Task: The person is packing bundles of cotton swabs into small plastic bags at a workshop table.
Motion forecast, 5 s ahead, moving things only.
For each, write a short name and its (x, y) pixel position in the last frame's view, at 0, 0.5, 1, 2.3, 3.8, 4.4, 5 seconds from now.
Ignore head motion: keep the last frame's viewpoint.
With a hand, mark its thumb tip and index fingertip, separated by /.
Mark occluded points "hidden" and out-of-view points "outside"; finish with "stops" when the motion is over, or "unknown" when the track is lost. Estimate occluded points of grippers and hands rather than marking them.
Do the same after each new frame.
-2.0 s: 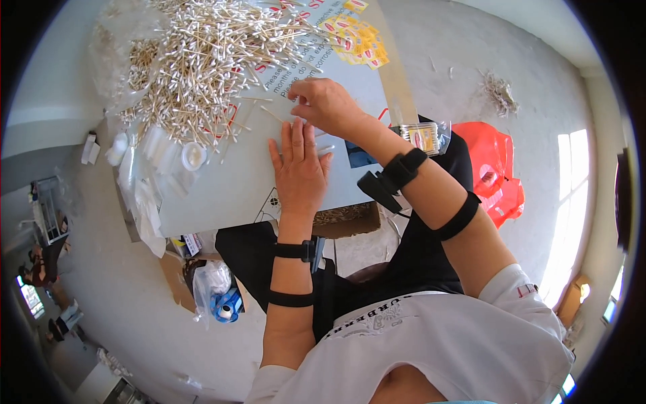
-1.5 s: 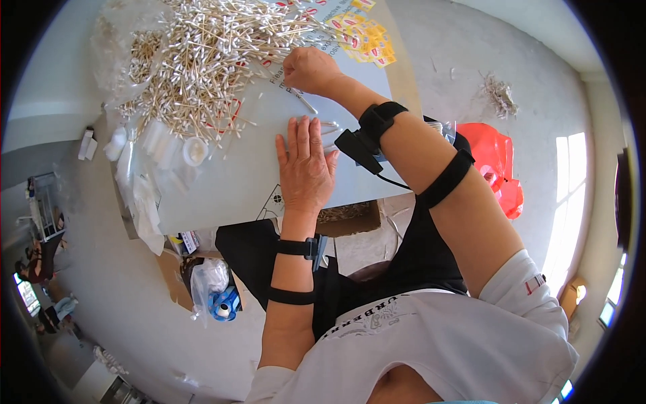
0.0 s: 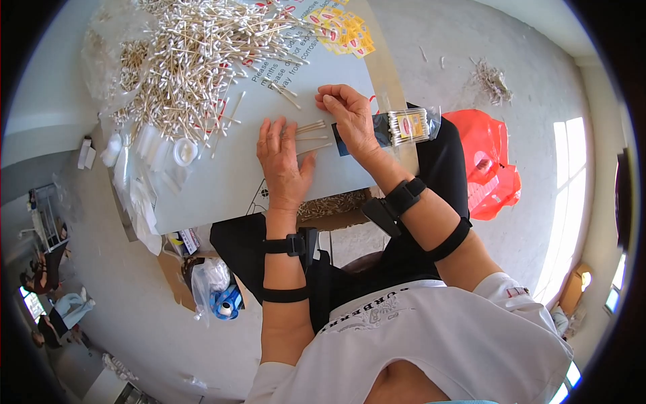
left hand: (306, 152)/(293, 123) (310, 149)/(292, 128) (317, 150)/(304, 128) (314, 145)/(284, 118) (317, 144)/(294, 113) (316, 138)/(288, 111) (299, 140)/(275, 119)
right hand: (323, 96)/(318, 91) (293, 96)/(296, 87) (302, 64)/(303, 60) (290, 72)/(294, 66) (255, 97)/(255, 90) (306, 100)/(305, 99) (329, 115)/(321, 97)

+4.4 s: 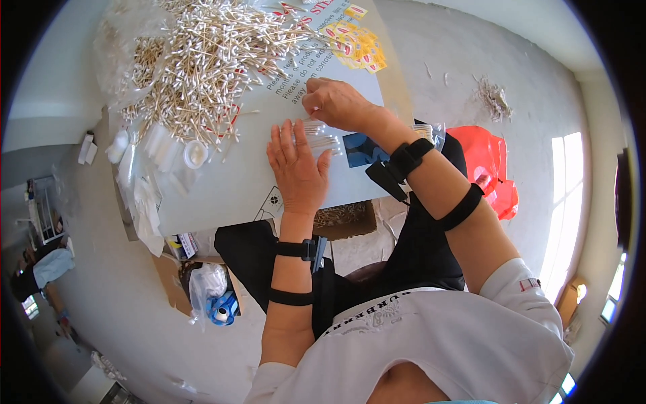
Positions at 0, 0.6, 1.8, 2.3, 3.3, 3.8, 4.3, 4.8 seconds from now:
bundle of cotton swabs: (317, 139) (317, 149) (346, 152) (344, 143) (324, 152) (325, 148) (330, 149) (326, 156)
left hand: (325, 149)/(300, 121) (310, 150)/(287, 129) (364, 167)/(335, 128) (359, 156)/(326, 119) (297, 138)/(290, 117) (330, 164)/(308, 132) (331, 164)/(310, 132) (303, 152)/(281, 126)
right hand: (317, 112)/(316, 110) (340, 128)/(333, 110) (390, 136)/(375, 121) (368, 124)/(362, 110) (344, 130)/(336, 113) (338, 145)/(334, 134) (339, 131)/(338, 122) (339, 136)/(336, 115)

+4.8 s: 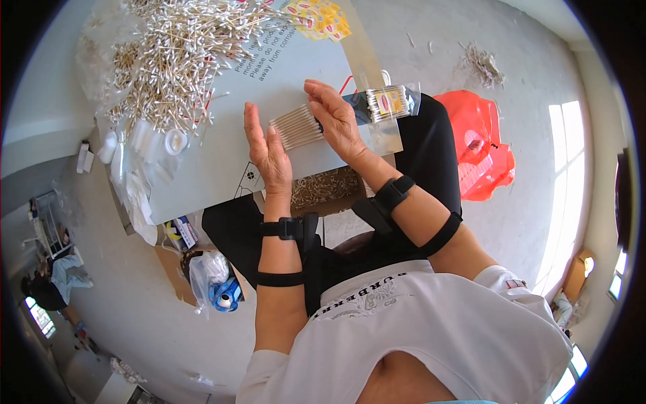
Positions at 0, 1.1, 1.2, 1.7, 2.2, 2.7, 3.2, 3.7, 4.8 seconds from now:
bundle of cotton swabs: (298, 127) (327, 112) (339, 110) (364, 106) (359, 108) (361, 107) (374, 106) (383, 105) hidden
left hand: (272, 125)/(251, 103) (339, 133)/(318, 98) (348, 130)/(329, 95) (373, 126)/(360, 89) (342, 90)/(331, 72) (340, 88)/(331, 70) (345, 85)/(335, 67) (357, 91)/(345, 73) (215, 135)/(199, 129)
right hand: (310, 106)/(305, 86) (378, 105)/(378, 80) (378, 106)/(375, 80) (377, 107)/(373, 81) (392, 83)/(383, 85) (398, 80)/(381, 86) (403, 81)/(384, 88) (407, 86)/(391, 88) (225, 109)/(223, 103)

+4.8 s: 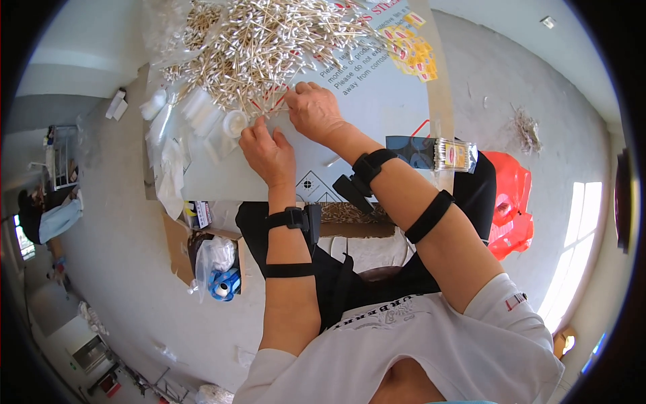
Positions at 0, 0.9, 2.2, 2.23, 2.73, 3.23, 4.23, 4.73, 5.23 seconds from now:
small bunch of cotton swabs: hidden (331, 140) (336, 133) (337, 134) (343, 135) (349, 136) stops
left hand: (275, 131)/(261, 119) (330, 147)/(319, 120) (342, 157)/(329, 125) (342, 157)/(329, 125) unknown
right hand: (293, 109)/(292, 102) (337, 124)/(338, 120) (312, 76)/(318, 74) (317, 80)/(324, 78) (360, 111)/(365, 107) (361, 96)/(363, 98) (347, 105)/(349, 104) (348, 99)/(346, 95) (351, 113)/(353, 110)

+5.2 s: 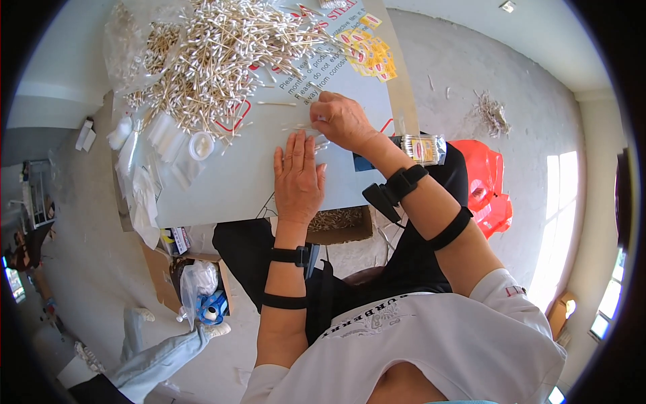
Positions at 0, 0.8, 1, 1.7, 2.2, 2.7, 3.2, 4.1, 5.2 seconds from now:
left hand: (322, 165)/(311, 138) (312, 164)/(294, 139) (313, 164)/(296, 139) (268, 154)/(266, 153) (228, 166)/(226, 163) (197, 192)/(192, 191) stops
right hand: (317, 121)/(318, 118) (335, 139)/(331, 131) (346, 139)/(346, 133) (388, 194)/(389, 192) (426, 126)/(428, 124) (396, 89)/(389, 107) (407, 87)/(400, 106) stops

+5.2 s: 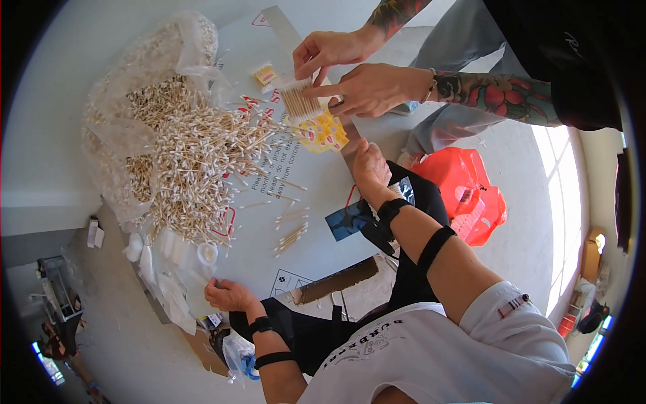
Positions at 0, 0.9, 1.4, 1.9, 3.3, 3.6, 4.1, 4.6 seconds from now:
filled cotton swab packet with yellow label: (265, 76) (292, 56) (318, 135) (326, 194) (336, 206) (343, 213) (349, 210) (352, 202)
left hand: (218, 284)/(212, 282) (224, 283)/(217, 279) (234, 249)/(226, 242) (329, 201)/(318, 182) (305, 193)/(299, 178) (304, 189)/(306, 183) (309, 190)/(314, 197) (316, 193)/(318, 181)
right hand: (363, 140)/(365, 152) (293, 65)/(295, 53) (337, 115)/(303, 117) (352, 192)/(325, 184) (352, 223)/(342, 177) (363, 212)/(347, 179) (367, 193)/(350, 176) (362, 202)/(353, 164)

